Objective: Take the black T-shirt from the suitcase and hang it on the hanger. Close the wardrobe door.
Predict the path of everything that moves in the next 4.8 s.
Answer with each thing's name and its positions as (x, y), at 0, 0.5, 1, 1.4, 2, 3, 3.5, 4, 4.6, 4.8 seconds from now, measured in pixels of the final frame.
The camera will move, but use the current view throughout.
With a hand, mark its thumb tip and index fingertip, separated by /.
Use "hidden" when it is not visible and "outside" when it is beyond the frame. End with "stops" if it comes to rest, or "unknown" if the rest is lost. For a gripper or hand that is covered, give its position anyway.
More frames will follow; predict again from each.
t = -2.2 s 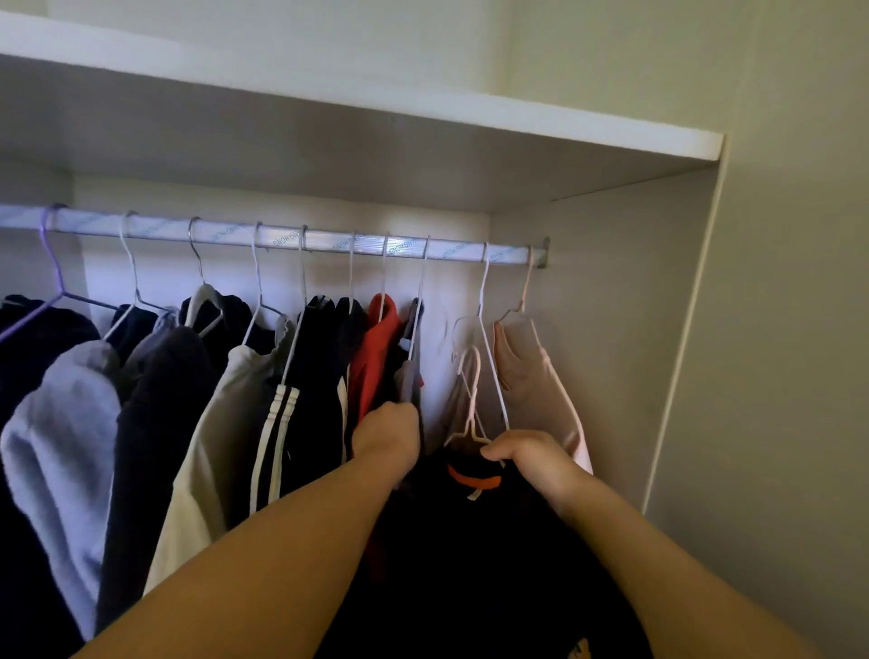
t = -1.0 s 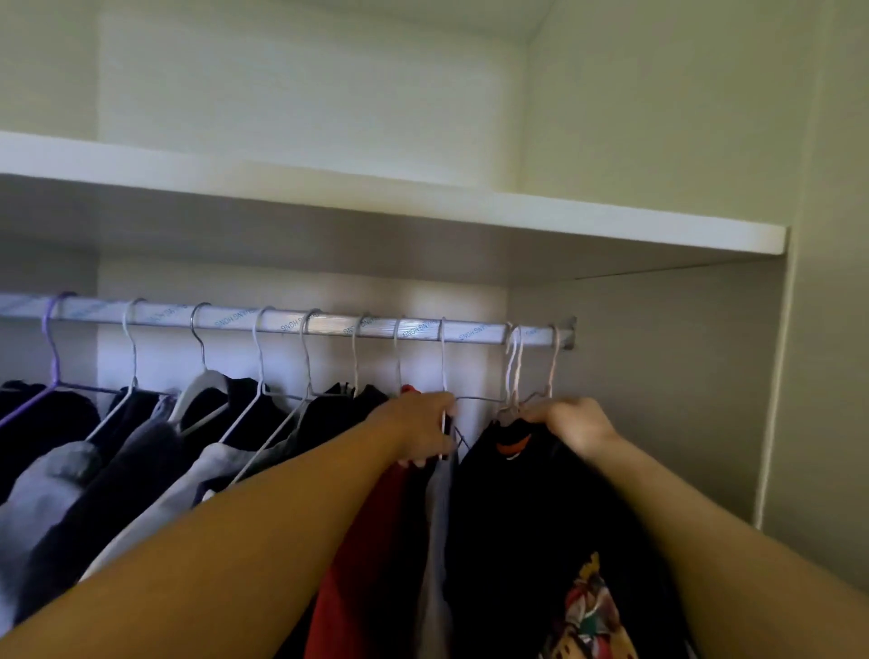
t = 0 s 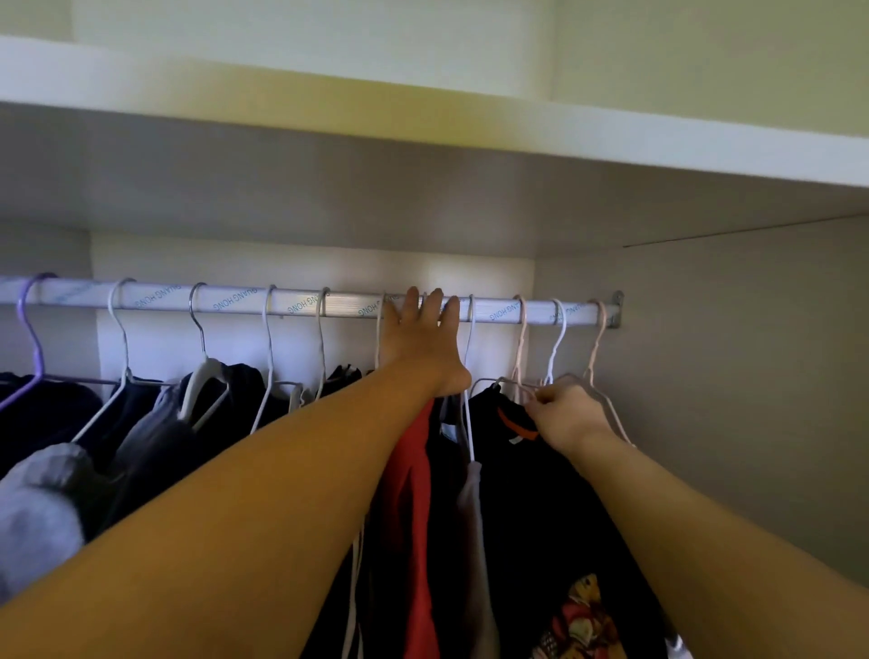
black printed T-shirt on a pink hanger: (563, 557) (536, 588) (543, 597) (537, 600) outside hidden hidden hidden outside outside
gray shirt on a hanger: (472, 557) (476, 592) (425, 638) (464, 640) outside stops
left hand: (460, 364)/(451, 286) (490, 463)/(480, 440) (429, 466)/(442, 473) (466, 478)/(461, 423) (386, 557)/(377, 504) unknown
right hand: (531, 396)/(526, 413) (505, 450)/(515, 454) (564, 459)/(567, 457) (490, 484)/(502, 451) (456, 547)/(459, 519) unknown

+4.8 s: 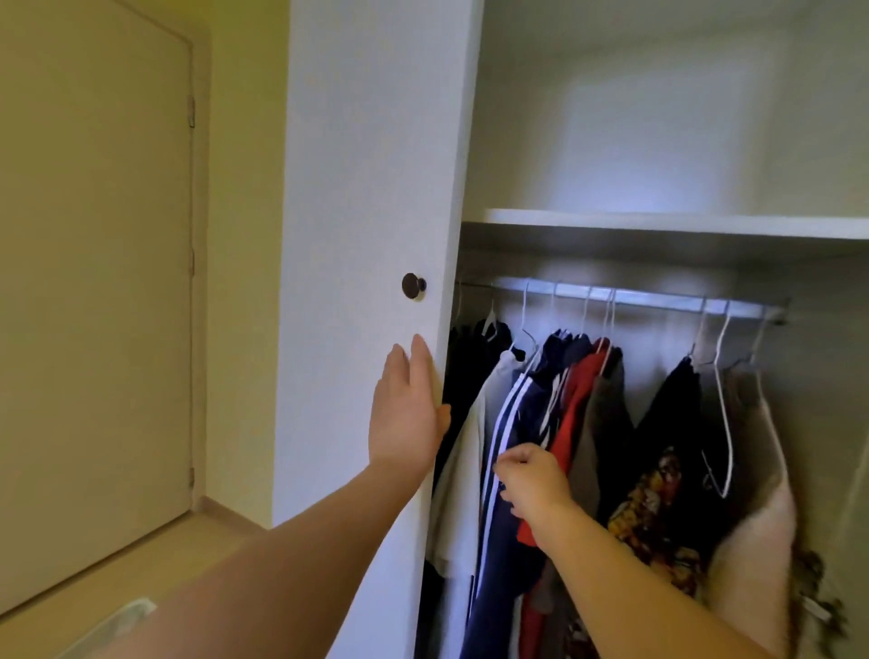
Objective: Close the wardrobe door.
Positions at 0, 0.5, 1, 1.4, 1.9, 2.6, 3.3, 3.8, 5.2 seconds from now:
white wardrobe door with a black knob: (367, 312) (392, 295) (391, 290) (386, 297) (396, 299) stops
white wardrobe door with a black knob: outside outside outside outside outside outside (844, 317) (728, 313) (672, 303)
left hand: (445, 391)/(411, 327) (492, 406)/(466, 329) (475, 416)/(473, 338) (485, 443)/(492, 374) (542, 626)/(541, 588) (769, 653)/(769, 638) (723, 508)/(736, 530) (471, 356)/(477, 350) (505, 362)/(480, 329)
right hand: (499, 464)/(492, 462) (495, 423)/(490, 418) (498, 423)/(488, 420) (525, 449)/(514, 446) (607, 636)/(592, 643) unknown

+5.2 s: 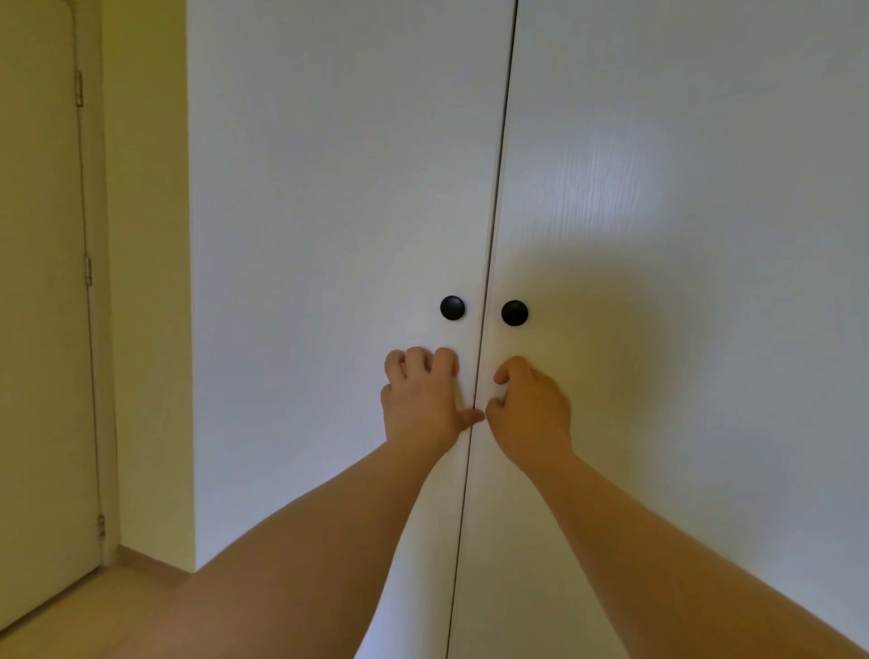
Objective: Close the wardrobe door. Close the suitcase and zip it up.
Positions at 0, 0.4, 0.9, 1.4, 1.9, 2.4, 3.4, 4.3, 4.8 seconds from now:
left hand: (484, 402)/(450, 360) (365, 492)/(361, 459) outside/(53, 639) outside outside outside outside outside outside
right hand: (498, 391)/(499, 371) (384, 517)/(387, 502) (115, 658)/outside outside outside outside outside outside outside

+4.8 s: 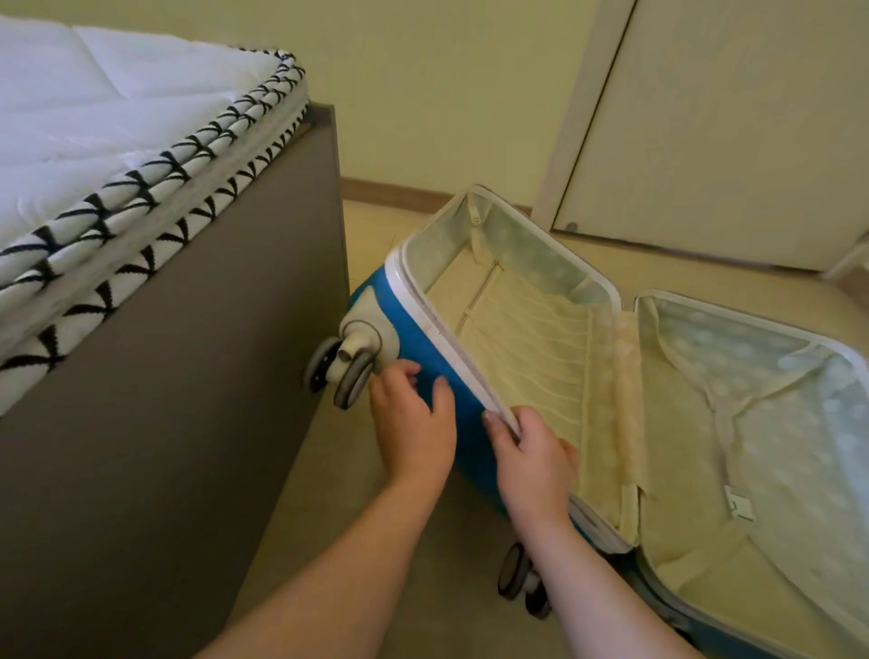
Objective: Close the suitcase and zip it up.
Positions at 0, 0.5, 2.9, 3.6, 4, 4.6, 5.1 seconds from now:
blue hard-shell suitcase: (618, 414) (628, 419) (811, 458) (555, 351) (528, 343) (495, 343) (464, 344)
left hand: (439, 376)/(420, 365) (452, 340)/(429, 363) (581, 490)/(559, 500) (407, 497)/(409, 476) (381, 475)/(376, 483) (331, 504)/(333, 523) (416, 511)/(418, 504)
right hand: (488, 407)/(495, 438) (503, 378)/(523, 414) (814, 639)/(792, 629) (602, 487)/(570, 480) (567, 482)/(557, 463) (474, 489)/(473, 482) (422, 501)/(417, 495)

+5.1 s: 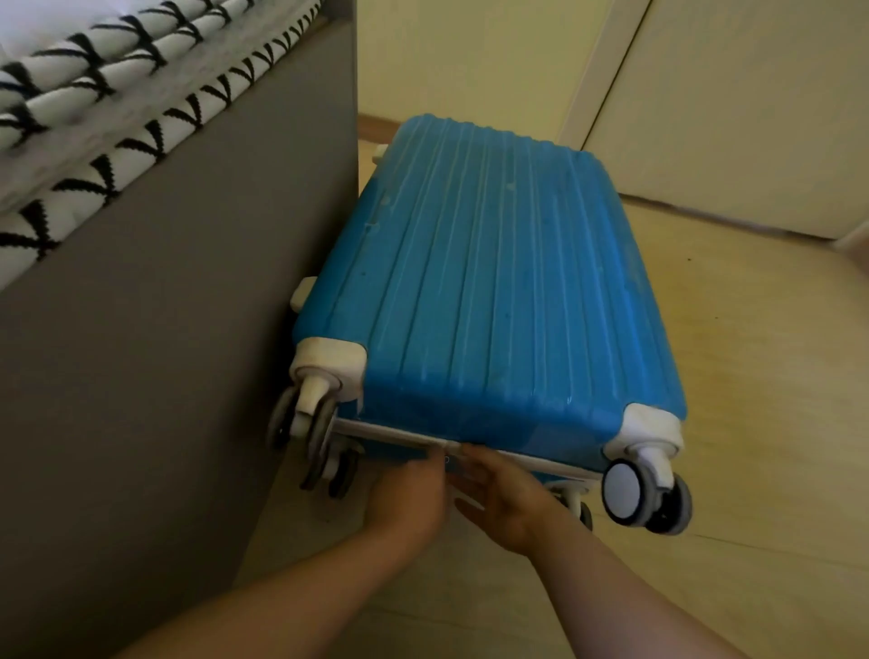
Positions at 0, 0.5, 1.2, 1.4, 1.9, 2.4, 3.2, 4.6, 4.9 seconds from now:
blue hard-shell suitcase: (489, 292) (496, 295) (495, 293) (508, 297) (515, 299) (518, 295) (589, 336) (546, 306) (551, 300)
left hand: (442, 461)/(442, 455) (459, 488)/(467, 488) (440, 445)/(440, 445) (513, 475)/(516, 484) (718, 449)/(650, 460) (707, 468)/(667, 469) (858, 580)/(794, 564) (529, 449)/(485, 415) (509, 409)/(488, 398)
right hand: (451, 451)/(445, 445) (442, 457)/(435, 460) (573, 497)/(576, 502) (593, 496)/(595, 504) (610, 503)/(613, 507) (657, 502)/(662, 495) (776, 562)/(761, 560) (634, 452)/(614, 452) (631, 443)/(611, 433)

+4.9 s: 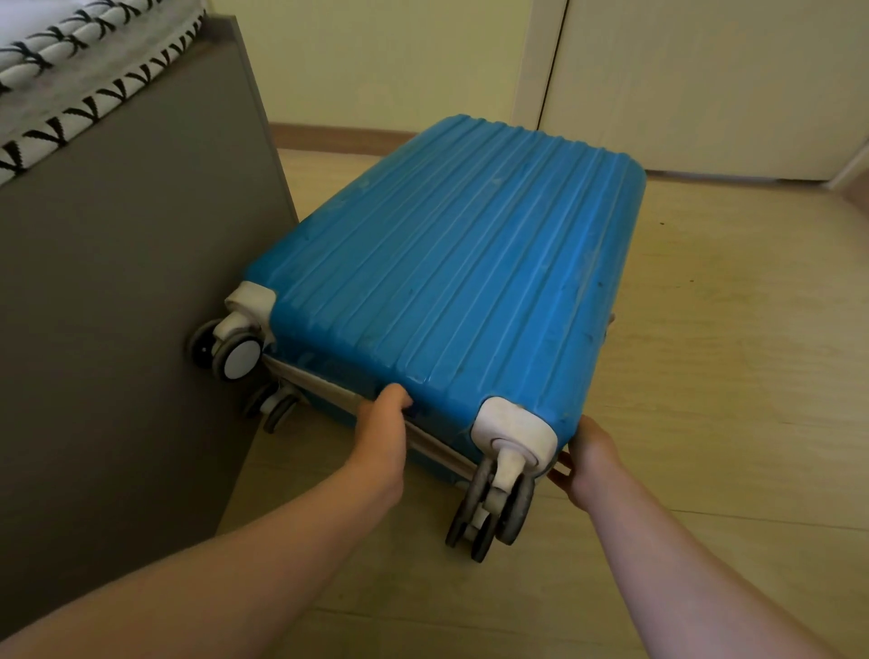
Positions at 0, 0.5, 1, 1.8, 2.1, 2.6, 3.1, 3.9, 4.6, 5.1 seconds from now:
blue hard-shell suitcase: (462, 285) (458, 274) (474, 264) (496, 247) (508, 260) (545, 301) (530, 307) (528, 312) (520, 313) (520, 317)
left hand: (416, 399)/(407, 391) (457, 357)/(405, 343) (447, 328)/(388, 327) (524, 416)/(501, 320) (480, 406)/(473, 309) (340, 371)/(285, 301) (311, 398)/(305, 364) (273, 392)/(273, 409) (272, 388)/(278, 391) (350, 429)/(351, 437)
right hand: (562, 420)/(545, 412) (557, 411)/(545, 398) (557, 388)/(549, 389) (553, 383)/(548, 378) (537, 397)/(536, 393) (448, 436)/(443, 432) (474, 435)/(468, 442) (467, 427)/(462, 432) (442, 404)/(438, 402) (441, 418)/(437, 412)

